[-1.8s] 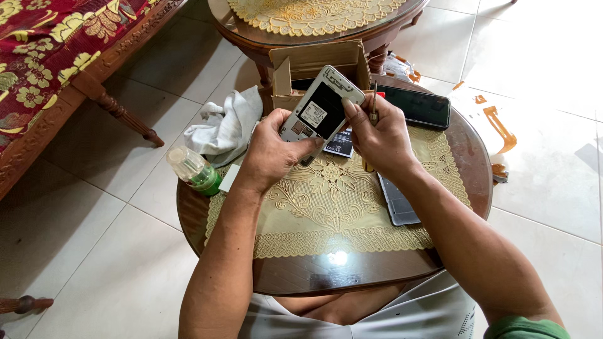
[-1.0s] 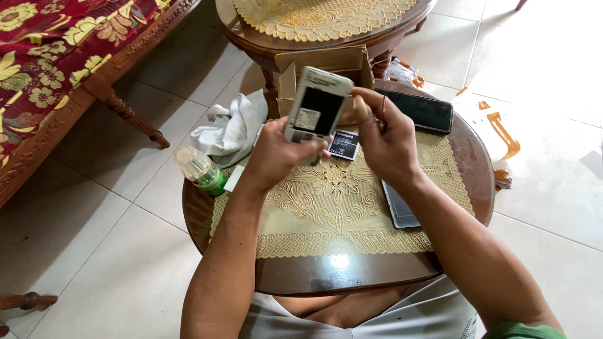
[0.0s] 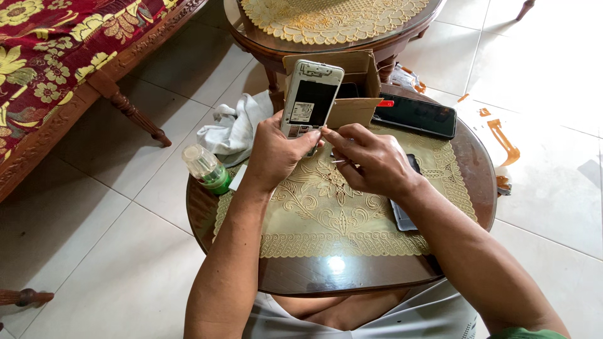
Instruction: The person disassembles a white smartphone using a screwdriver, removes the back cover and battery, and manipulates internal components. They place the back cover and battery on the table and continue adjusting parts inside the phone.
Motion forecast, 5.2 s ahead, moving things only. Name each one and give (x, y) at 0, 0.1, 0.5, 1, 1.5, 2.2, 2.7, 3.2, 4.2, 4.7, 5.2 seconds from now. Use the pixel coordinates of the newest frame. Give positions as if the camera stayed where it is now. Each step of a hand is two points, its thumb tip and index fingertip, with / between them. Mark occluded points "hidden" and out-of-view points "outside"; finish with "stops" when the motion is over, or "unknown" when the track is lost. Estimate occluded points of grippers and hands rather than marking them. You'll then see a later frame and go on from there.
white smartphone with open back: (308, 106) (309, 105) (308, 104) (310, 104) (310, 106) (312, 112) (312, 111) (311, 113) (297, 98) (319, 139) (321, 161)
yellow and black screwdriver: (354, 165) (355, 165) (354, 165) (353, 164) (358, 153) (365, 149) (366, 149) (365, 148) (356, 153) (386, 138) (380, 144)
left hand: (318, 131)/(320, 123) (318, 130)/(321, 122) (318, 129)/(321, 122) (317, 129)/(320, 120) (316, 128)/(320, 122) (320, 133)/(323, 126) (322, 131)/(323, 125) (320, 135)/(322, 128) (309, 115)/(319, 102) (293, 114)/(300, 110) (316, 141)/(321, 145)
right hand: (339, 157)/(325, 131) (338, 157)/(325, 130) (337, 156)/(324, 128) (335, 156)/(322, 126) (332, 140)/(321, 128) (340, 137)/(327, 135) (342, 138)/(328, 137) (344, 137)/(329, 138) (327, 136)/(326, 137) (356, 123)/(353, 130) (347, 132)/(344, 141)

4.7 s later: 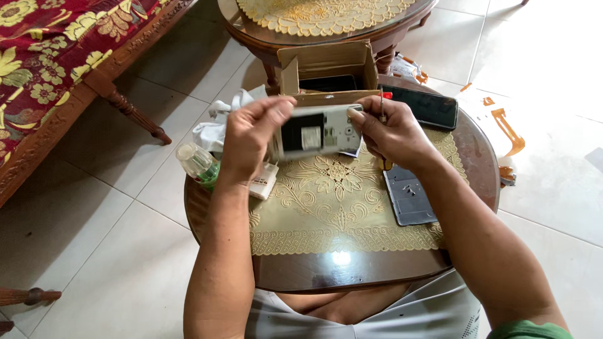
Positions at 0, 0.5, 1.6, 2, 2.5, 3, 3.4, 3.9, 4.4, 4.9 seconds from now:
white smartphone with open back: (316, 131) (318, 153) (317, 151) (317, 150) (314, 143) (311, 132) (315, 132) (319, 135) stops
yellow and black screwdriver: (384, 128) (378, 134) (377, 133) (377, 132) (381, 133) (369, 136) (375, 134) (379, 131) stops
left hand: (287, 106)/(294, 102) (312, 133)/(317, 137) (313, 135)/(321, 135) (313, 136)/(322, 133) (309, 129)/(317, 127) (301, 129)/(311, 114) (304, 130)/(309, 119) (304, 125)/(310, 115) (307, 133)/(315, 117) (306, 131)/(313, 117)
right hand: (353, 113)/(350, 120) (344, 123)/(341, 132) (344, 123)/(340, 123) (344, 124)/(340, 123) (355, 104)/(347, 103) (336, 120)/(335, 114) (343, 119)/(341, 119) (346, 116)/(345, 121) stops

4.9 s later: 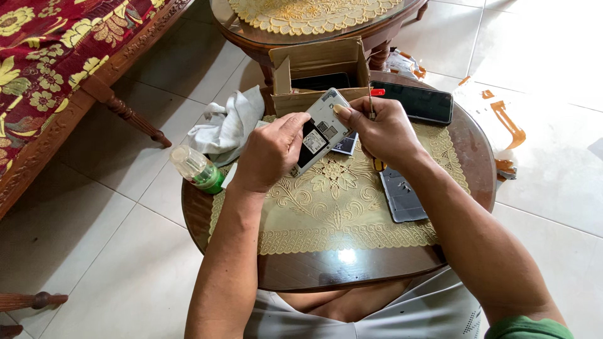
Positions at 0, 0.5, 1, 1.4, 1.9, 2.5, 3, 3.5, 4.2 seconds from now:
white smartphone with open back: (316, 133) (317, 137) (316, 133) (314, 135) (306, 127) (294, 118) stops
yellow and black screwdriver: (374, 127) (373, 127) (373, 125) (373, 125) (369, 118) (328, 136) stops
left hand: (300, 129)/(306, 115) (300, 125)/(305, 121) (302, 120)/(310, 115) (301, 122)/(312, 117) (293, 116)/(306, 109) (285, 111)/(290, 105) (285, 113)/(288, 111) (286, 113)/(288, 110) (288, 114)/(290, 105)
right hand: (340, 110)/(340, 118) (338, 111)/(340, 121) (340, 109)/(340, 115) (339, 110)/(338, 116) (356, 104)/(349, 98) (319, 144)/(312, 122) stops

